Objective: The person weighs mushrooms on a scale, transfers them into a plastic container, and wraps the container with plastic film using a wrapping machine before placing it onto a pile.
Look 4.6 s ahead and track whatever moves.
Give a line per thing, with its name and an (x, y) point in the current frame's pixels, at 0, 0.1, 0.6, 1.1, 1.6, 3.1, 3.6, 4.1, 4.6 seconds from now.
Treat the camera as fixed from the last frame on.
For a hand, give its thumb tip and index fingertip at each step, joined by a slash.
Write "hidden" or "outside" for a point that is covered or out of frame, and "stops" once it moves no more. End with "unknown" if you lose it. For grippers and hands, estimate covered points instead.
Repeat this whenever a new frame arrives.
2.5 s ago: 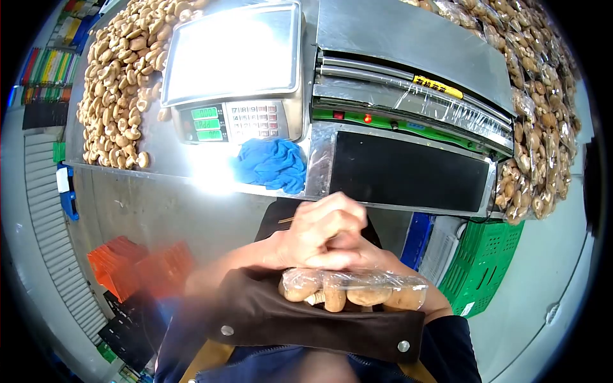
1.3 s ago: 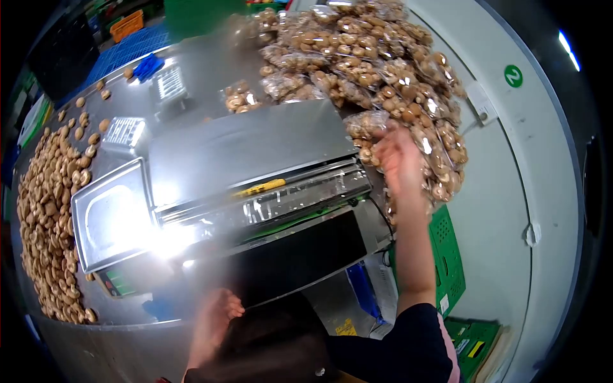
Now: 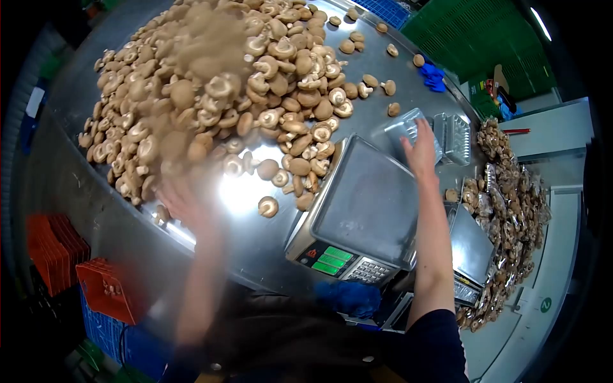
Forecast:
clear plastic mushroom tray: (414, 137) (414, 137) (410, 134) (413, 137) (444, 124) (216, 189) (281, 201) (367, 222) (370, 225)
large shiitake mushroom: hidden hidden hidden hidden hidden (231, 171) (317, 192) (389, 230) (394, 234)
round brown mushroom: hidden hidden hidden hidden hidden (183, 211) (219, 219) (320, 210) hidden
left hand: (215, 189)/(186, 173) (229, 199)/(211, 174) (230, 225)/(217, 204) (224, 204)/(190, 191) (217, 240)/(185, 222) (196, 202)/(198, 199) (249, 212)/(253, 212) (325, 215)/(328, 186) (243, 209)/(230, 189)
right hand: (404, 138)/(417, 122) (410, 143)/(427, 124) (414, 153)/(431, 130) (414, 154)/(435, 134) (456, 126)/(458, 117) (251, 175)/(249, 164) (332, 203)/(330, 187) (397, 235)/(399, 225) (399, 250)/(411, 225)

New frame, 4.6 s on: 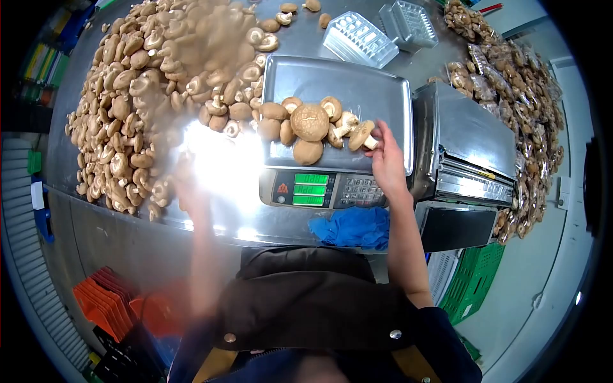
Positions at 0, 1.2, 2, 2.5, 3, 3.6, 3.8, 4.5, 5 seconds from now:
clear plastic mushroom tray: (309, 131) (309, 131) (311, 129) (327, 135) (416, 144) (490, 142) (494, 146) (504, 149) (508, 152)
large shiitake mushroom: (362, 136) (262, 151) hidden hidden hidden hidden hidden hidden hidden
left hand: (202, 172)/(184, 159) (267, 153)/(267, 128) (264, 144)/(259, 120) (281, 147)/(276, 123) (381, 164)/(362, 105) (475, 145)/(479, 113) (483, 155)/(483, 124) (495, 169)/(509, 134) (501, 165)/(514, 127)
right hand: (378, 152)/(379, 119) (306, 166)/(314, 121) (359, 143)/(364, 124) (371, 141)/(373, 126) (449, 152)/(453, 133) (502, 160)/(505, 149) (503, 165)/(505, 153) (499, 170)/(511, 136) (505, 172)/(518, 139)

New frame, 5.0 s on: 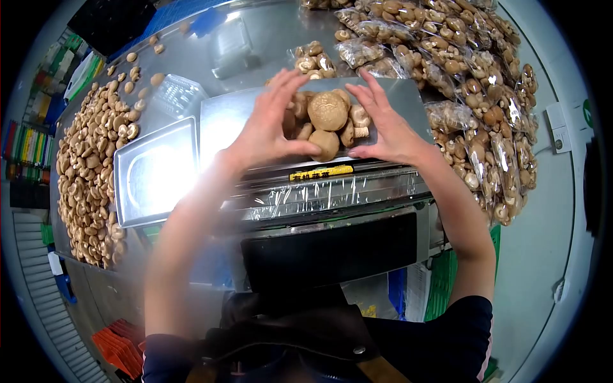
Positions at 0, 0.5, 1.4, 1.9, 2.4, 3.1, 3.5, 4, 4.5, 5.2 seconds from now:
clear plastic mushroom tray: (326, 122) (331, 132) (327, 132) (327, 132) (327, 132) (332, 150) (332, 250) (283, 288) (229, 335) (248, 323)
plastic wrapping film: (321, 196) (321, 196) (321, 196) (337, 193) (326, 189) (326, 156) (334, 215) (339, 185) stops
left hand: (316, 151)/(304, 76) (329, 155)/(315, 100) (254, 204)/(272, 192) (252, 204)/(261, 199) (239, 201)/(247, 199) (279, 122)/(274, 122) (276, 225)/(274, 231) (226, 261)/(223, 277) (215, 295)/(217, 290) (255, 310)/(274, 307)
right hand: (349, 155)/(348, 86) (343, 169)/(344, 99) (425, 178)/(406, 163) (419, 181)/(416, 173) (407, 173)/(406, 170) (379, 118)/(382, 119) (383, 224)/(385, 231) (367, 259)/(367, 273) (220, 314)/(221, 312) (279, 309)/(274, 295)

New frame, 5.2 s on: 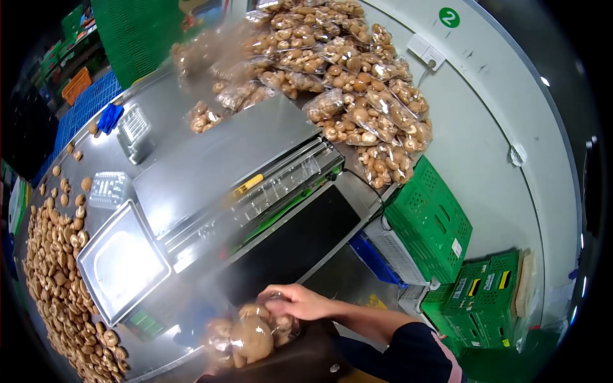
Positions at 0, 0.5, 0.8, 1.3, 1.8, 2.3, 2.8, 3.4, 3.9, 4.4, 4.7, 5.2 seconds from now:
clear plastic mushroom tray: (252, 335) (417, 90) (393, 114) hidden hidden hidden hidden hidden hidden hidden hidden hidden
clear plastic mushroom tray: hidden hidden hidden (112, 190) (112, 190) (113, 193) (103, 200) (125, 358) (121, 333) (101, 306) (104, 323) (100, 296)
left hand: (245, 311)/(262, 305) (238, 287)/(249, 285) (237, 297)/(246, 297) (207, 323)/(215, 320) (140, 357)/(139, 354) (96, 326)/(80, 331) (89, 341)/(80, 343) (114, 375)/(116, 372) (105, 342)/(107, 341) (91, 323)/(93, 320) (95, 343)/(95, 340) (93, 325)/(88, 315)
right hand: (267, 306)/(258, 300) (447, 107)/(434, 111) (414, 129)/(404, 135) (177, 164)/(177, 163) (111, 208)/(101, 180) (117, 209)/(111, 177) (103, 209)/(95, 185) (105, 340)/(102, 330) (114, 323)/(114, 319) (98, 302)/(93, 289) (104, 322)/(96, 308) (99, 295)/(91, 283)

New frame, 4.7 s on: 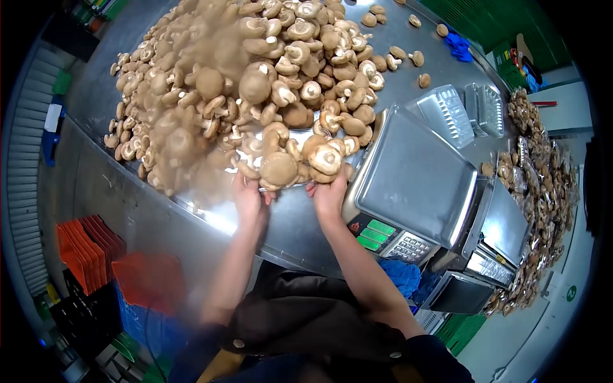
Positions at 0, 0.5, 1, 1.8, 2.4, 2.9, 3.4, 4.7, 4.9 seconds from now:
clear plastic mushroom tray: (292, 163) (376, 172) (419, 192) (414, 188) stops
brown shiitake mushroom: hidden hidden (447, 195) (441, 251) (409, 273) (375, 282) (346, 259) hidden hidden
small brown mushroom: hidden hidden (459, 224) (470, 265) (470, 265) (470, 265) hidden hidden hidden
small brown mushroom: hidden hidden (459, 198) (475, 195) (475, 195) (475, 195) (473, 195) hidden hidden
left hand: (255, 170)/(254, 162) (340, 189)/(338, 165) (387, 207)/(387, 171) (404, 237)/(406, 225) (380, 274)/(378, 265) (379, 258)/(380, 270) (343, 236)/(343, 231) (363, 196)/(363, 174) (382, 196)/(380, 173)
right hand: (320, 179)/(328, 154) (410, 195)/(417, 176) (441, 221)/(469, 199) (392, 274)/(399, 264) (400, 278)/(408, 266) (429, 238)/(447, 222) (468, 197)/(485, 185) (437, 210)/(445, 197) (439, 210)/(442, 198)

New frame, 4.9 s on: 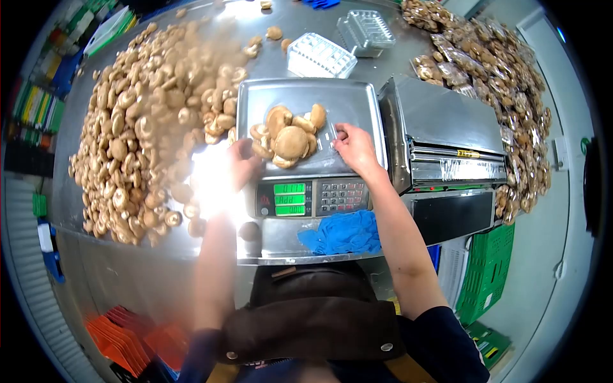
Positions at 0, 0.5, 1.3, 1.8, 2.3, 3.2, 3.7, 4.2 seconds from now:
clear plastic mushroom tray: (291, 138) (363, 133) (472, 127) (470, 124) (470, 124) (451, 215) (415, 266) (458, 302)
plastic wrapping film: (460, 169) (460, 169) (460, 169) (457, 172) (436, 130) (444, 165) stops
left hand: (258, 159)/(252, 142) (326, 160)/(312, 132) (457, 138)/(451, 121) (448, 175)/(455, 171) (448, 109)/(442, 96) (424, 198)/(417, 208) (398, 254)/(395, 264) (445, 246)/(438, 255)
right hand: (336, 141)/(336, 129) (408, 144)/(407, 127) (494, 147)/(493, 137) (507, 181)/(505, 177) (486, 115)/(482, 110) (484, 202)/(481, 209) (429, 258)/(427, 256) (452, 280)/(445, 280)

